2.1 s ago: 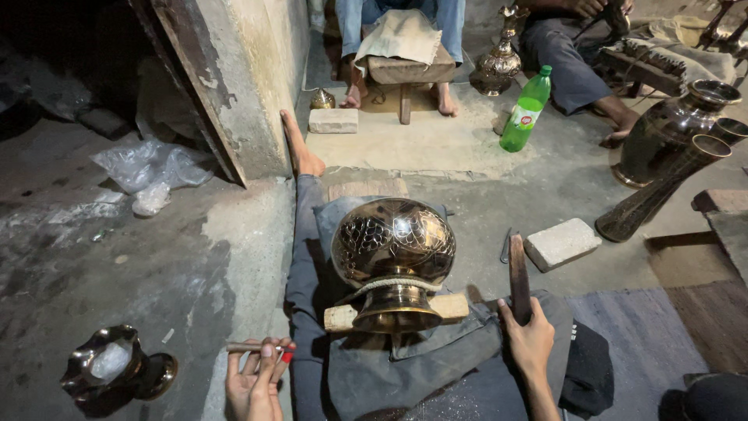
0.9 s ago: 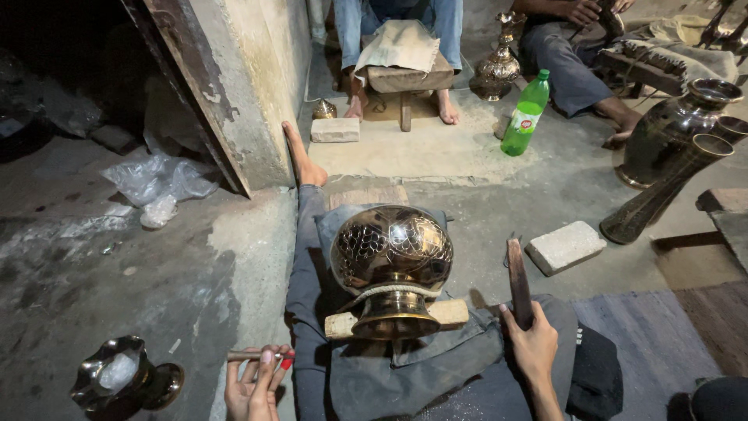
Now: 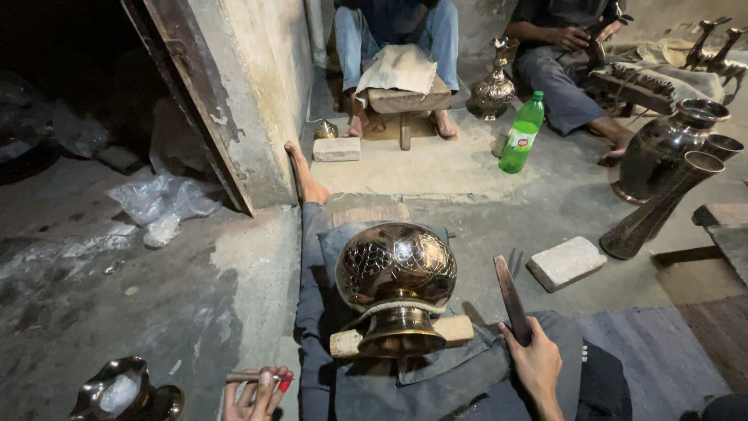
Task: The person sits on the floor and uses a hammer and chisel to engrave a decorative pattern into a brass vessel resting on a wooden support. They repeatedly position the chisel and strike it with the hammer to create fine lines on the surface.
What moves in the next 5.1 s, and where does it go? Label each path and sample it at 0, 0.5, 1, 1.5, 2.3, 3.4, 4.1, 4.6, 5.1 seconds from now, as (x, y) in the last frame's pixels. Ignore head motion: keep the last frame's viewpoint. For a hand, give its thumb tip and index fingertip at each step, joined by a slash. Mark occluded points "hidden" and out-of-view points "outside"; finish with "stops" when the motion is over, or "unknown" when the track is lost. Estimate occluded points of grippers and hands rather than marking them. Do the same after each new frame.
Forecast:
small metal chisel: (257, 377) (256, 345) (288, 305) (310, 282) (384, 247) (397, 240) (430, 245) (449, 258) (379, 250)
flat wooden hammer stick: (512, 301) (508, 301) (498, 300) (515, 254) (516, 204) (497, 167) (562, 210) (529, 291) (572, 315)
left hand: (266, 368)/(257, 367) (265, 340)/(263, 335) (301, 309)/(293, 305) (324, 289)/(315, 280) (389, 254)/(383, 244) (399, 251)/(398, 235) (420, 267)/(433, 234) (424, 273)/(452, 252) (389, 256)/(384, 247)
right hand: (502, 324)/(517, 322) (499, 325)/(518, 320) (492, 320)/(512, 319) (496, 276)/(517, 280) (495, 245)/(513, 232) (507, 205)/(489, 187) (511, 238)/(525, 198) (530, 308)/(535, 283) (540, 335)/(556, 323)

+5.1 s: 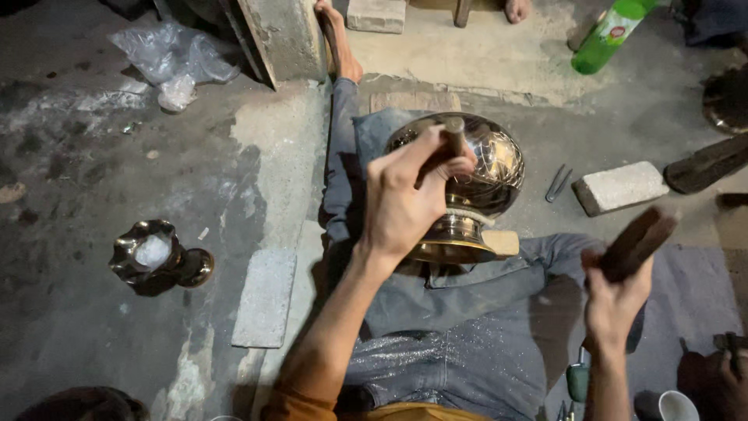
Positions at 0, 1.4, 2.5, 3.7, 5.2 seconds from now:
small metal chisel: (455, 140) (446, 160) (517, 163) (470, 144) (450, 169)
flat wooden hammer stick: (636, 246) (488, 102) (628, 140) (683, 56) (488, 108)
left hand: (465, 150)/(463, 137) (464, 165)/(454, 162) (470, 179)/(518, 148) (461, 163)/(473, 126) (442, 188)/(453, 151)
right hand: (589, 259)/(612, 251) (601, 57)/(548, 12) (698, 157)/(677, 109) (631, 102)/(652, 44) (574, 61)/(544, 19)

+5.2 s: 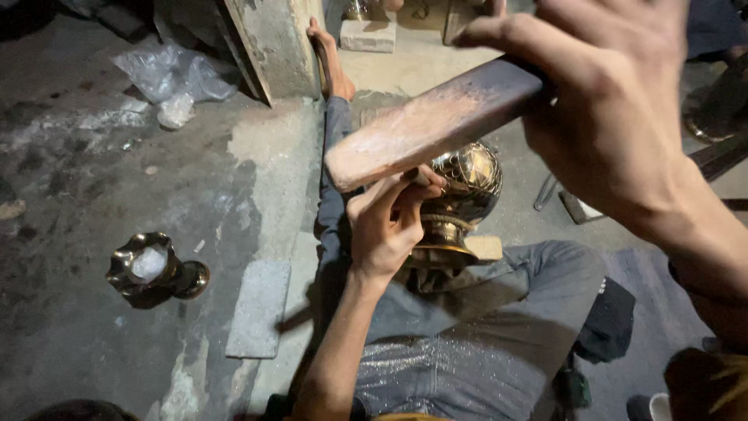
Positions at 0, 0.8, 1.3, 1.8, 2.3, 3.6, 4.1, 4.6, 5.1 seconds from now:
small metal chisel: (421, 178) (416, 185) (413, 189) (457, 174) (488, 199) (447, 128) (468, 147) (457, 143) (415, 140)
flat wooden hammer stick: (444, 122) (393, 171) (446, 141) (527, 132) (666, 201) (648, 197) (648, 133) (503, 88) (556, 43)
left hand: (415, 195)/(421, 161) (431, 192)/(427, 182) (428, 192)/(423, 184) (439, 200)/(451, 176) (445, 203)/(491, 186) (439, 148)/(455, 108) (439, 160)/(479, 136) (425, 163)/(455, 140) (410, 156)/(421, 139)
right hand: (516, 80)/(483, 45) (465, 92)/(422, 65) (516, 89)/(471, 78) (586, 119)/(556, 74) (634, 166)/(648, 155) (582, 222)/(619, 211) (604, 150)/(634, 103) (541, 123)/(539, 71) (506, 83)/(468, 42)

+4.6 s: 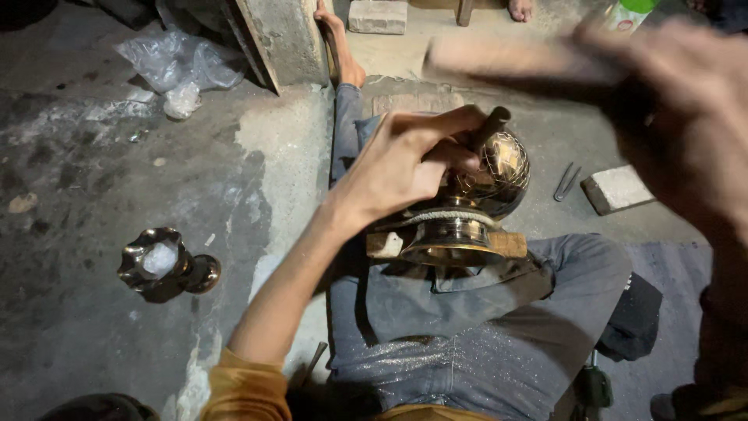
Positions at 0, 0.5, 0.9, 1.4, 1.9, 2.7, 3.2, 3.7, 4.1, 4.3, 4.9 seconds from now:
small metal chisel: (486, 133) (440, 131) (418, 144) (413, 153) (408, 150) (475, 134) (497, 141) (507, 164) (507, 160) (493, 151) (443, 156)
flat wooden hammer stick: (543, 70) (616, 16) (425, 84) (344, 105) (609, 36) (678, 61) (598, 117) (596, 146) (734, 123) (596, 112) (495, 106)
left hand: (450, 155)/(485, 130) (435, 147)/(447, 129) (429, 154)/(427, 151) (431, 159)/(427, 162) (428, 158)/(422, 141) (449, 153)/(478, 120) (456, 162)/(504, 128) (477, 180)/(527, 151) (474, 180)/(520, 144) (475, 183)/(502, 136) (441, 169)/(447, 156)
right hand: (586, 109)/(589, 50) (550, 65)/(509, 17) (518, 64)/(443, 14) (478, 66)/(378, 30) (597, 128)/(616, 50) (607, 97)/(610, 44) (630, 145)/(617, 117) (620, 161)/(637, 152) (626, 136)/(657, 114) (638, 160)/(619, 107) (582, 85)/(533, 57)

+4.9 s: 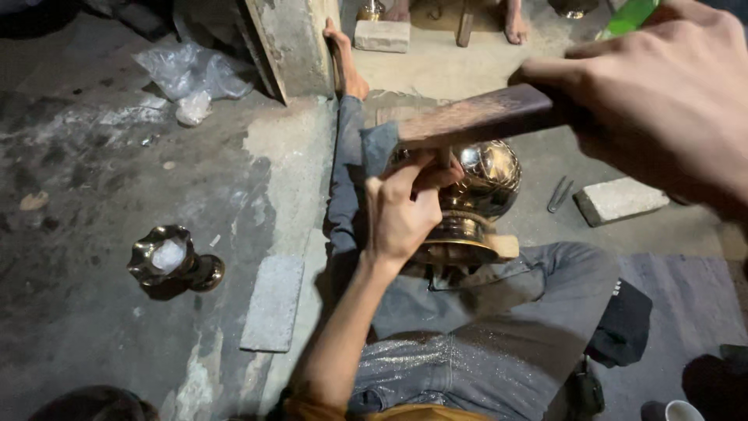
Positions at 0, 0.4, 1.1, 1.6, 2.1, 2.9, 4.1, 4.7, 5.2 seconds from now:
small metal chisel: (445, 158) (421, 175) (442, 163) (456, 154) (484, 154) (503, 180) (491, 173) (465, 177) hidden
flat wooden hammer stick: (491, 116) (404, 86) (413, 173) (569, 113) (648, 116) (672, 146) (668, 170) (548, 126) (406, 187)
left hand: (443, 170)/(448, 157) (437, 178)/(429, 169) (434, 190)/(428, 180) (457, 166)/(464, 144) (464, 169)/(490, 138) (466, 182)/(507, 168) (472, 188)/(484, 168) (450, 185)/(470, 174) (441, 195)/(445, 188)
right hand: (564, 99)/(523, 75) (526, 98)/(474, 53) (472, 114)/(426, 94) (572, 131)/(570, 107) (597, 128)/(608, 97) (639, 166)/(637, 170) (615, 188)/(612, 157) (560, 149)/(548, 92) (465, 161)/(434, 116)

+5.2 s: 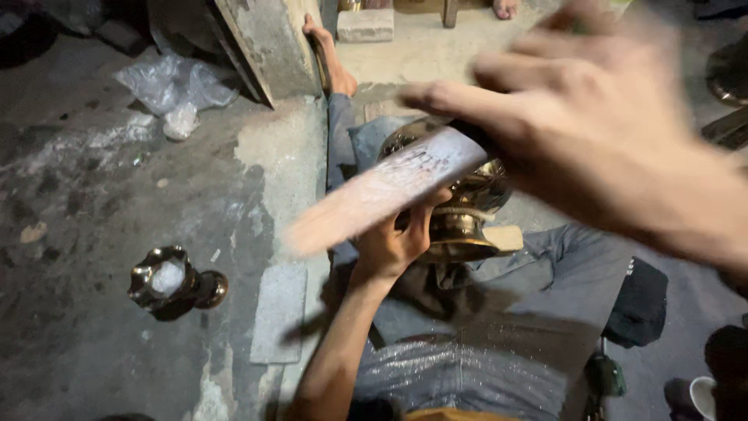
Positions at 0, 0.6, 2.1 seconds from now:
flat wooden hammer stick: (392, 189) (436, 136) (586, 186)
left hand: (433, 191)/(437, 183) (399, 171)/(382, 131) (455, 178)/(521, 161)
right hand: (452, 155)/(413, 110) (523, 110)/(476, 67) (612, 198)/(621, 177)

